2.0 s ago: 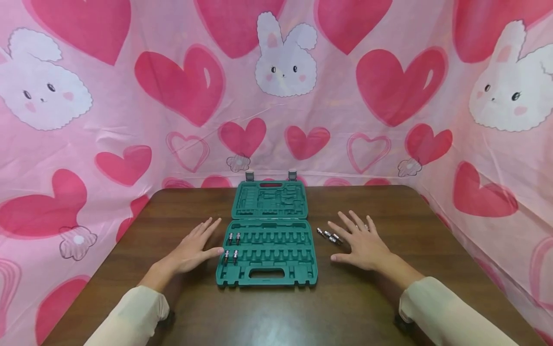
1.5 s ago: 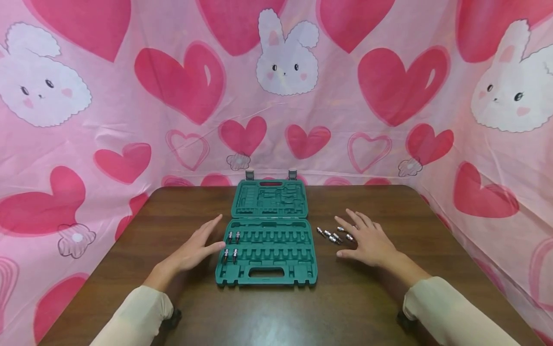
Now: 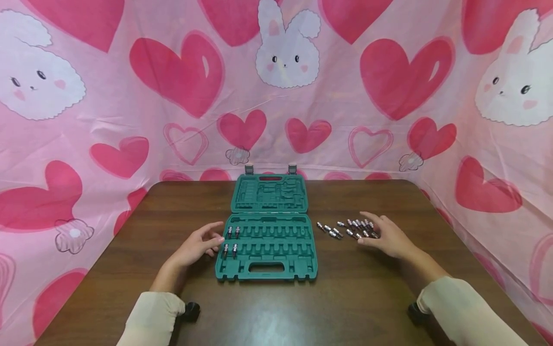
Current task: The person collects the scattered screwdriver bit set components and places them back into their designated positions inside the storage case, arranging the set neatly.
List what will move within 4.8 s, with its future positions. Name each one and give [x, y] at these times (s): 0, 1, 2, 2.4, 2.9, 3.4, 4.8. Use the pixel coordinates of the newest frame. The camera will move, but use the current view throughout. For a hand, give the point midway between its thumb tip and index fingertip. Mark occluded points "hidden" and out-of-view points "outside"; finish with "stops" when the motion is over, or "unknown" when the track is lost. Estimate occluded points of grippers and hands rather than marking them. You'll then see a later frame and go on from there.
silver socket bit with dark tip: hidden [374, 236] [374, 237] [377, 238] [369, 229] [344, 227] [304, 223]
right hand: [361, 229] [371, 237] [374, 240] [378, 242] [371, 233] [345, 231] [303, 226]

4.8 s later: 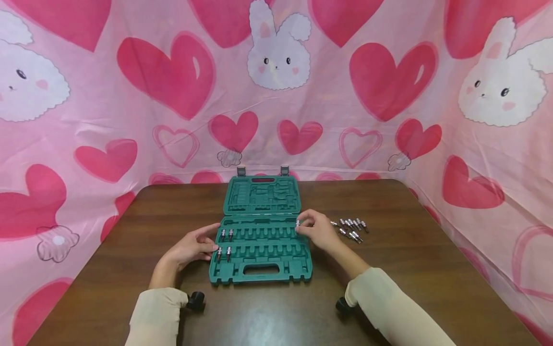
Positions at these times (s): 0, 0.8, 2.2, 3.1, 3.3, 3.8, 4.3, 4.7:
silver socket bit with dark tip: [298, 224] [282, 225] [251, 226] [240, 230] stops
right hand: [297, 227] [280, 228] [247, 230] [236, 232] stops

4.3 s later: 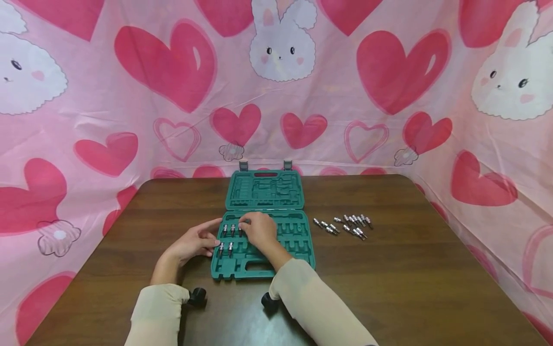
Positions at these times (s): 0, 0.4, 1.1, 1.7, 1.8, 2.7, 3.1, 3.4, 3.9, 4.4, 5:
right hand: [236, 224] [238, 225] [237, 226] [238, 227] [239, 227] [240, 216] [257, 210] [273, 211] [294, 216] [310, 220] [338, 220]

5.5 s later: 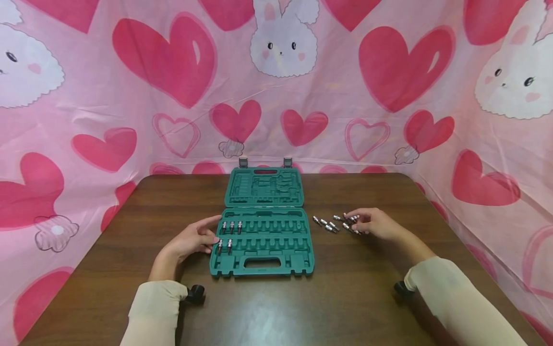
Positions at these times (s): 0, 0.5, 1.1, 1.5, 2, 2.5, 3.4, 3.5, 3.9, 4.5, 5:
silver socket bit with dark tip: [361, 231] [361, 231] [361, 231] [361, 230] [363, 229] [363, 222] [343, 214] [340, 213] [325, 212] [304, 213] [287, 213]
right hand: [350, 225] [358, 231] [360, 232] [362, 234] [365, 233] [363, 224] [343, 217] [340, 216] [324, 215] [304, 215] [285, 215]

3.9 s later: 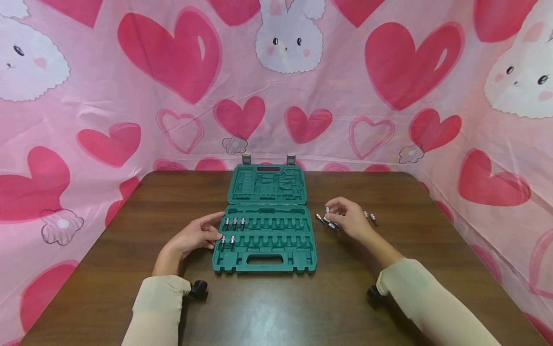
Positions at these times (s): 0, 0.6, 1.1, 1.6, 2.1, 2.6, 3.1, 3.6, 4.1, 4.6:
silver socket bit with dark tip: [328, 210] [308, 211] [290, 211] [276, 214] [265, 217] [255, 218] [251, 218] [250, 223] stops
right hand: [327, 213] [307, 213] [288, 212] [274, 216] [262, 219] [252, 220] [248, 220] stops

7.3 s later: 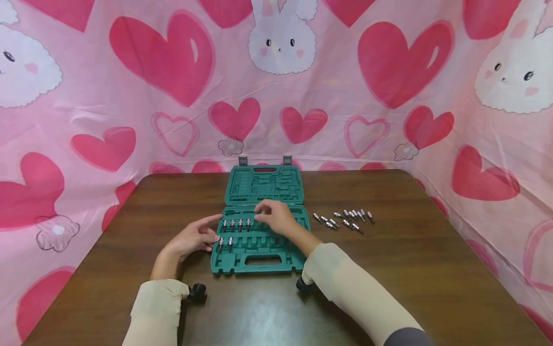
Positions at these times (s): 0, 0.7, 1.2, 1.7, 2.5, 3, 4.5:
right hand: [253, 216] [282, 207] [302, 210] [326, 217] [349, 228] [354, 228] [358, 228]

